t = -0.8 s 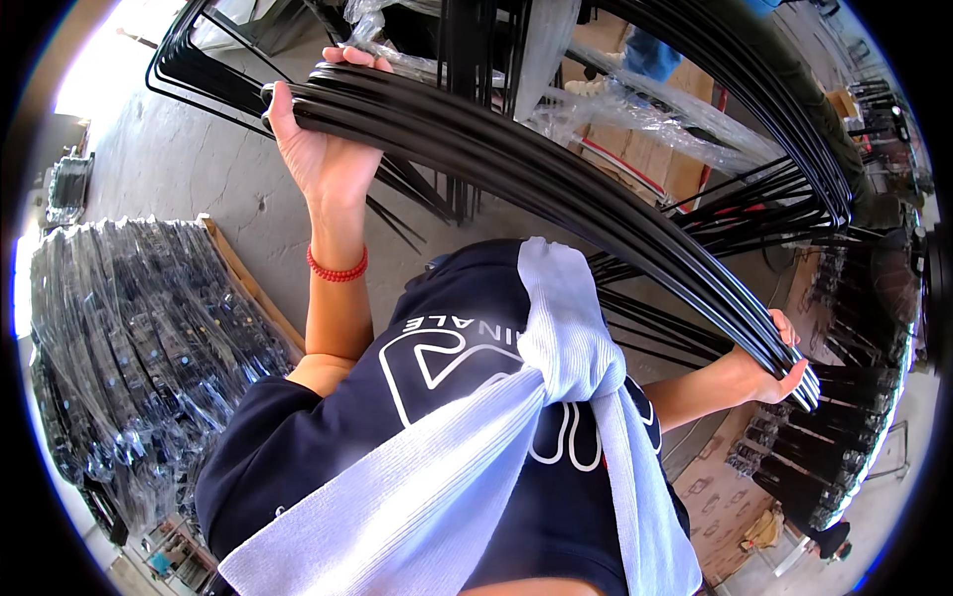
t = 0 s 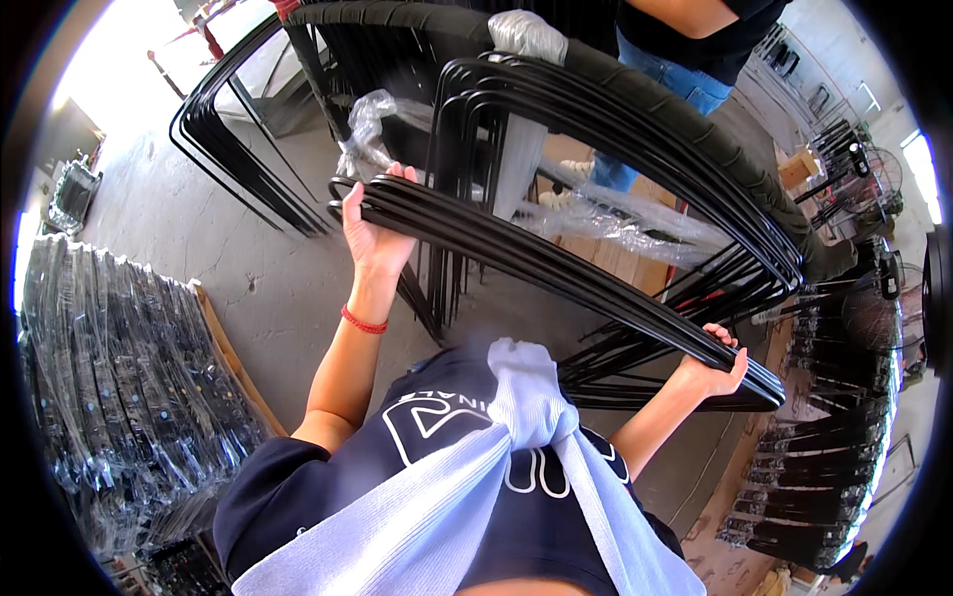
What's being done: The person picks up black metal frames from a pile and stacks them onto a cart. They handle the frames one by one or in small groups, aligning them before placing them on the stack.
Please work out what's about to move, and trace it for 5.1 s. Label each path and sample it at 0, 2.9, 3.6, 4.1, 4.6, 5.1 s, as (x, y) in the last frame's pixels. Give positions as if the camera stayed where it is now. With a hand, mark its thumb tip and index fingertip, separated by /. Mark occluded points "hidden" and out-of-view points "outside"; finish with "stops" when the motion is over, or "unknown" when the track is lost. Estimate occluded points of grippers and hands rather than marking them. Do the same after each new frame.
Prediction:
bundle of black U-shaped metal frames: (569, 277) (637, 170) stops
left hand: (357, 181)/(395, 164) outside (568, 248)/(572, 232) (297, 387)/outside unknown

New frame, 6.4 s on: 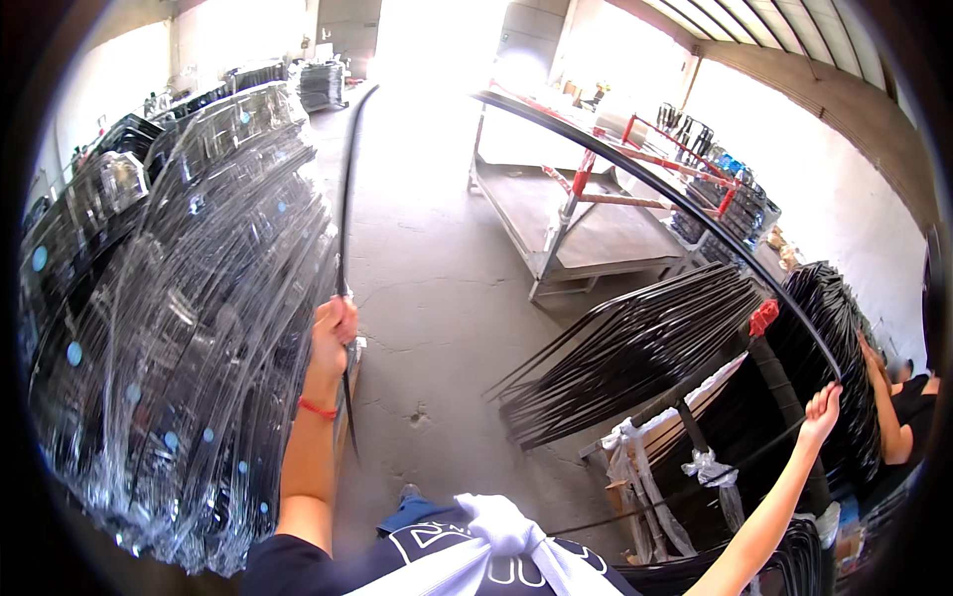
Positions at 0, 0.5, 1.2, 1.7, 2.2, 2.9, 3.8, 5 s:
single black U-shaped metal frame: (573, 131) (638, 224) (667, 320) (669, 337) (654, 304) (635, 267) (670, 270) (645, 328)
left hand: (332, 294)/(339, 325) (423, 248)/(428, 266) (485, 208)/(488, 219) (534, 206)/(536, 212) (573, 213)/(575, 226) (593, 221)/(594, 231) (650, 256)/(649, 263) (661, 298)/(666, 295)
right hand: (838, 389)/(828, 393) (841, 482)/(830, 476) (784, 471)/(771, 461) (759, 501)/(741, 500) (721, 484)/(698, 502) (602, 331)/(586, 363) (583, 274)/(569, 279) (566, 343)/(553, 335)

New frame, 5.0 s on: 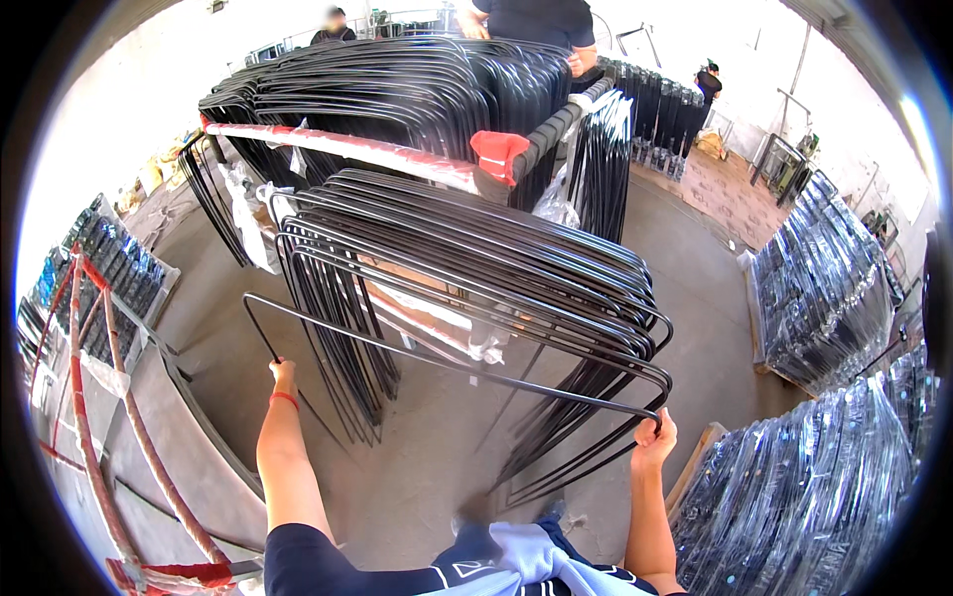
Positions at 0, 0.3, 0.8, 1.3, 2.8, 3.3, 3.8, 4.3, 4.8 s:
single black U-shaped metal frame: (444, 362) (443, 338) (468, 321) (473, 314) (525, 339) stops
left hand: (291, 363)/(278, 356) (300, 364)/(299, 357) (424, 382)/(432, 375) (489, 358)/(501, 319) unknown
right hand: (667, 409)/(658, 431) (653, 391)/(642, 420) (648, 400)/(652, 392) (651, 387)/(654, 381) unknown

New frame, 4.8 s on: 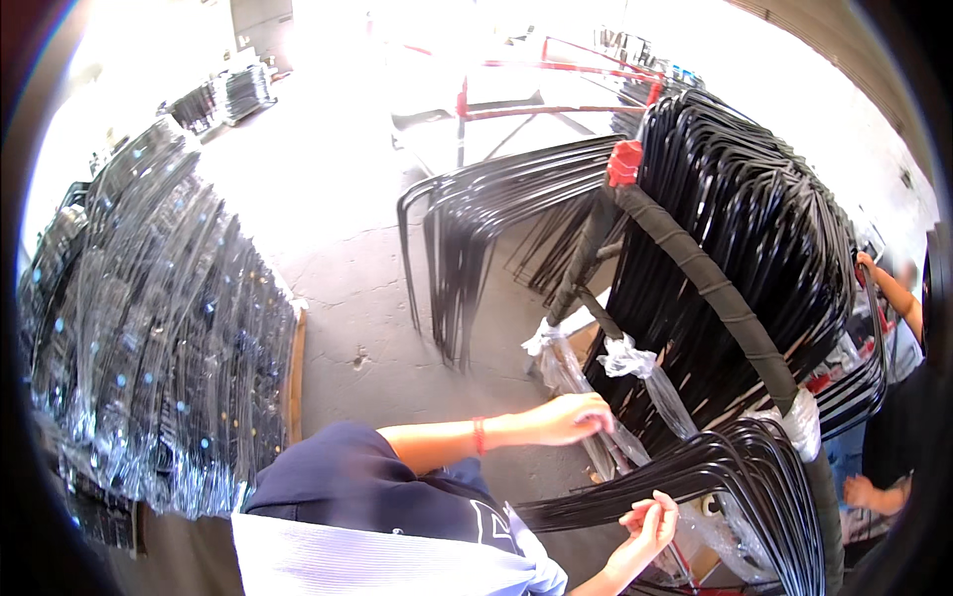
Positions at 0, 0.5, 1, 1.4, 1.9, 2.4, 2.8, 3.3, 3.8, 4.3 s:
left hand: (596, 426)/(604, 426) (477, 306)/(487, 300) (469, 207)/(452, 177) (496, 212)/(486, 177) (502, 216)/(495, 187) (468, 387)/(484, 389) (528, 471)/(547, 479) (520, 512)/(536, 509) (492, 494)/(509, 488) (514, 394)/(533, 392)
right hand: (660, 503)/(655, 494) (569, 416)/(561, 410) (490, 339)/(483, 330) (458, 288)/(456, 274) (455, 292)/(453, 278) (515, 450)/(513, 440) outside/(532, 592) outside (533, 594)/(531, 583) (554, 515)/(551, 504)

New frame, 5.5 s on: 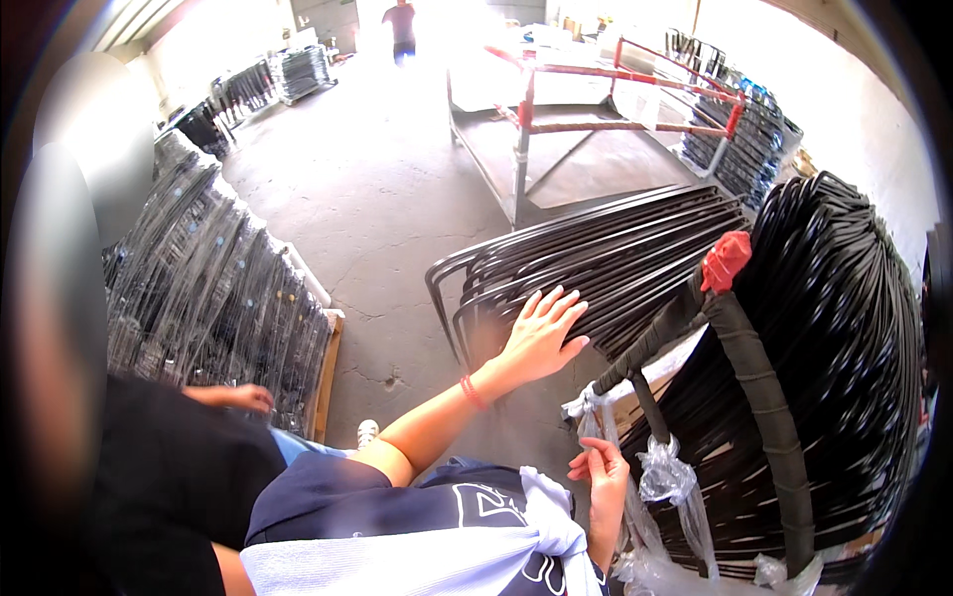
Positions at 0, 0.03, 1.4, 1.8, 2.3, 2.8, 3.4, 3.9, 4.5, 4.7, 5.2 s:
left hand: (584, 341)/(582, 305) (584, 341)/(581, 305) (570, 334)/(576, 303) (567, 329)/(574, 299) (598, 385)/(618, 361) (746, 587)/(763, 585) (793, 577)/(817, 569) (833, 573)/(859, 540) unknown
right hand: (592, 451)/(583, 443) (590, 449)/(581, 441) (575, 463)/(564, 454) (668, 512)/(665, 499) outside outside unknown

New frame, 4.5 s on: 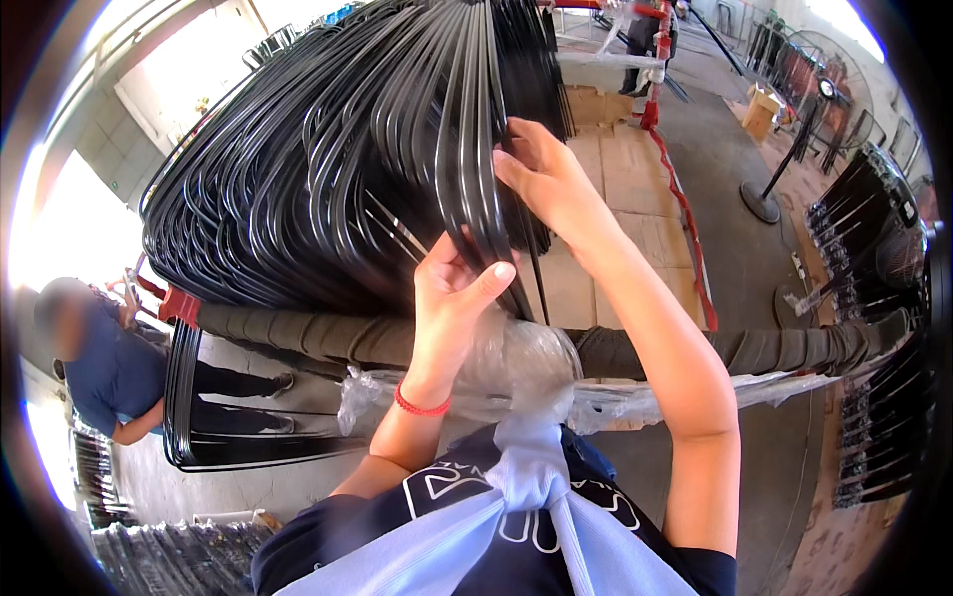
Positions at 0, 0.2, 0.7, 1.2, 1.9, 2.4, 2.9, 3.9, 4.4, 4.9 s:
small bunch of black U-shaped metal frames: (476, 134) (470, 132) (461, 138) (468, 137) (464, 147) (466, 146) (462, 148) (473, 161) (470, 157) (491, 146)
left hand: (512, 265)/(499, 234) (505, 262)/(493, 235) (510, 266)/(496, 225) (486, 264)/(491, 229) (493, 258)/(490, 236) (498, 263)/(487, 235) (493, 264)/(437, 221) (475, 270)/(429, 227) (438, 260)/(439, 251) (465, 261)/(462, 255)
right hand: (498, 153)/(510, 129) (489, 157)/(486, 144) (496, 229)/(488, 195) (484, 236)/(495, 201) (475, 247)/(491, 209) (490, 234)/(496, 215) (481, 228)/(490, 216) (477, 248)/(490, 224) (478, 244)/(496, 215) (486, 234)/(510, 213)

